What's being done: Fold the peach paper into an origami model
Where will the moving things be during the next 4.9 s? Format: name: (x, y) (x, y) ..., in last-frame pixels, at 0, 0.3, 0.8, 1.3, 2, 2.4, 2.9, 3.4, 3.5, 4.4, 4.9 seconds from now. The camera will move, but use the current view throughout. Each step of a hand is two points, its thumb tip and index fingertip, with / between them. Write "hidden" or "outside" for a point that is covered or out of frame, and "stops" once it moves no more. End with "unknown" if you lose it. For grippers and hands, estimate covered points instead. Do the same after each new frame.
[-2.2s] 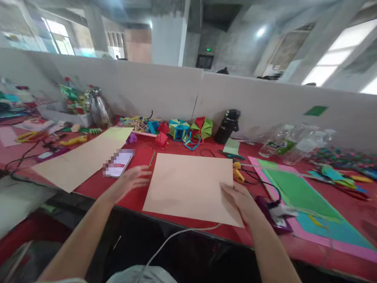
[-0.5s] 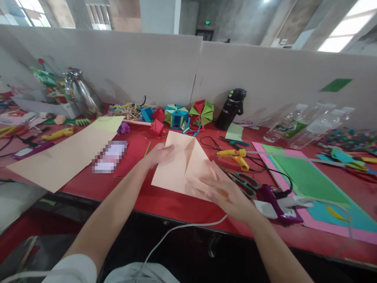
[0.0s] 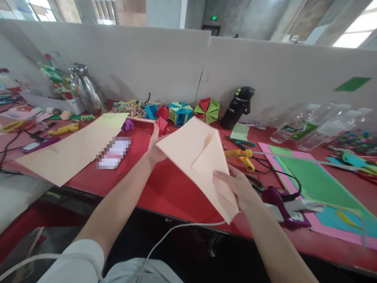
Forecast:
peach paper sheet: (200, 161) (207, 146) (196, 135) (199, 140) (200, 138) (186, 125) (180, 130) (169, 126) (169, 125) (219, 158) (200, 173)
left hand: (160, 122)/(181, 136) (193, 156)/(188, 143) (186, 143)/(182, 133) (193, 146)/(188, 134) (186, 140)/(186, 141) (174, 128)/(172, 129) (170, 128)/(168, 130) (165, 128)/(161, 123) (165, 128)/(163, 124) (168, 154)/(167, 152) (155, 131)/(163, 140)
right hand: (214, 173)/(214, 166) (200, 161)/(205, 151) (199, 142)/(204, 134) (209, 143)/(211, 137) (200, 147)/(202, 141) (187, 156)/(189, 149) (185, 160)/(186, 152) (208, 146)/(205, 141) (209, 146)/(207, 139) unknown

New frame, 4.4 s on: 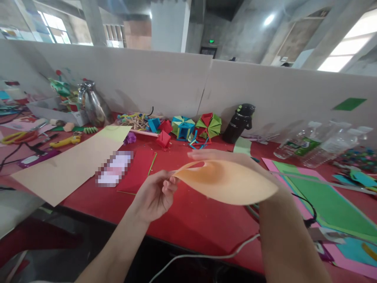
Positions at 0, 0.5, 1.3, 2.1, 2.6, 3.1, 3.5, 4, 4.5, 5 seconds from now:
peach paper sheet: (227, 181) (205, 196) (182, 158) (194, 155) (200, 159) (197, 166) (192, 188) (196, 194) (194, 195) (189, 203)
left hand: (172, 174)/(171, 172) (159, 151)/(167, 159) (170, 147)/(163, 139) (181, 162)/(189, 153) (186, 160)/(189, 150) (183, 150)/(182, 150) (180, 161)/(181, 165) (181, 166)/(180, 170) stops

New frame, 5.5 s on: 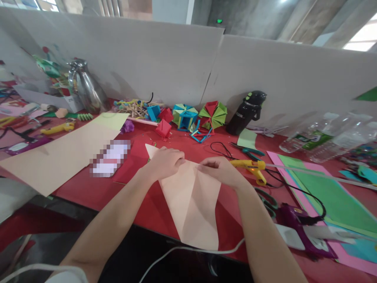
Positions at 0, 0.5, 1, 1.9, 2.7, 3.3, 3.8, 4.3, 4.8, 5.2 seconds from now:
peach paper sheet: (190, 197) (190, 196) (186, 178) (190, 169) (202, 147) (202, 133) (199, 188) (184, 200) (188, 197) (189, 194)
left hand: (184, 159)/(180, 164) (183, 159)/(179, 164) (170, 131)/(168, 128) (164, 120)/(162, 118) (207, 86)/(212, 79) (196, 101)/(185, 105) (189, 98)/(182, 101) (179, 135)/(177, 134) (175, 130)/(174, 129) (176, 131)/(172, 128)
right hand: (197, 168)/(198, 171) (196, 169)/(197, 172) (204, 158)/(204, 161) (211, 154)/(213, 159) (204, 123)/(205, 130) (209, 141)/(231, 147) (205, 139)/(200, 141) (190, 166)/(193, 173) (193, 165)/(204, 172) (193, 166)/(198, 171)

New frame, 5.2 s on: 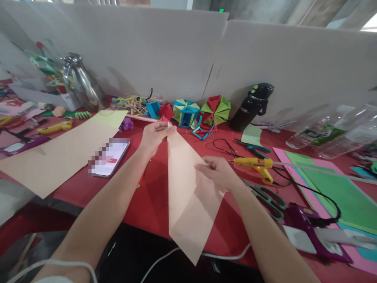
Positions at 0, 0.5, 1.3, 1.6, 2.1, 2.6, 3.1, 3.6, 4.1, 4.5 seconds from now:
peach paper sheet: (191, 195) (190, 193) (191, 191) (189, 189) (189, 188) (189, 188) (190, 189) (187, 189) stops
left hand: (176, 128)/(173, 126) (173, 124)/(170, 124) (170, 123)/(168, 123) (168, 122)/(165, 121) (166, 122)/(163, 120) (165, 120)/(163, 121) (165, 122)/(160, 120) stops

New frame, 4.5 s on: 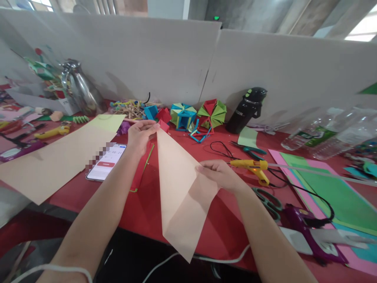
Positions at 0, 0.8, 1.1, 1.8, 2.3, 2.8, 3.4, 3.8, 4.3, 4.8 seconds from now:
peach paper sheet: (182, 193) (181, 193) (182, 194) (184, 191) (184, 192) (184, 173) (189, 157) (195, 153) (200, 149) (203, 145)
left hand: (160, 126)/(155, 123) (157, 124)/(152, 120) (157, 124)/(153, 120) (148, 115)/(152, 121) (165, 127)/(165, 130) (177, 142)/(174, 139) (180, 140)/(175, 146) (182, 145)/(178, 148) (178, 144)/(176, 149) (174, 145)/(175, 149)
right hand: (197, 167)/(198, 176) (196, 169)/(194, 175) (196, 169)/(196, 176) (197, 167)/(198, 176) (198, 166)/(199, 175) (202, 160)/(202, 166) (208, 154)/(206, 159) (213, 152)/(210, 152) (218, 150)/(215, 151) (221, 148)/(218, 148)

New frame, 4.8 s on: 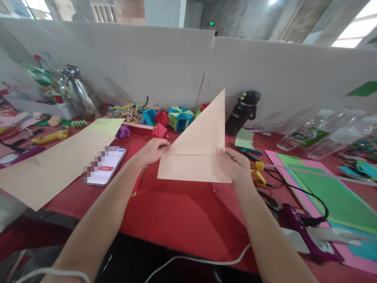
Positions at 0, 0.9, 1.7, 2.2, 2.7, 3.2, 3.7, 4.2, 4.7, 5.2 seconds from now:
peach paper sheet: (200, 148) (191, 158) (193, 153) (195, 154) (193, 155) (195, 153) (181, 163) (178, 194) (164, 196) (164, 186)
left hand: (173, 148)/(173, 152) (175, 150)/(174, 154) (173, 146)/(171, 151) (175, 146)/(171, 152) (180, 150)/(176, 154) (176, 145)/(167, 154) (168, 149)/(160, 156) (177, 167)/(171, 172) (160, 166)/(161, 169) (159, 158)/(157, 163)
right hand: (217, 150)/(215, 150) (209, 156)/(208, 158) (210, 154)/(207, 153) (212, 154)/(209, 152) (210, 155)/(208, 154) (211, 155)/(208, 154) (212, 157)/(212, 155) (179, 166)/(181, 172) (214, 170)/(217, 177) (241, 133)/(235, 145)

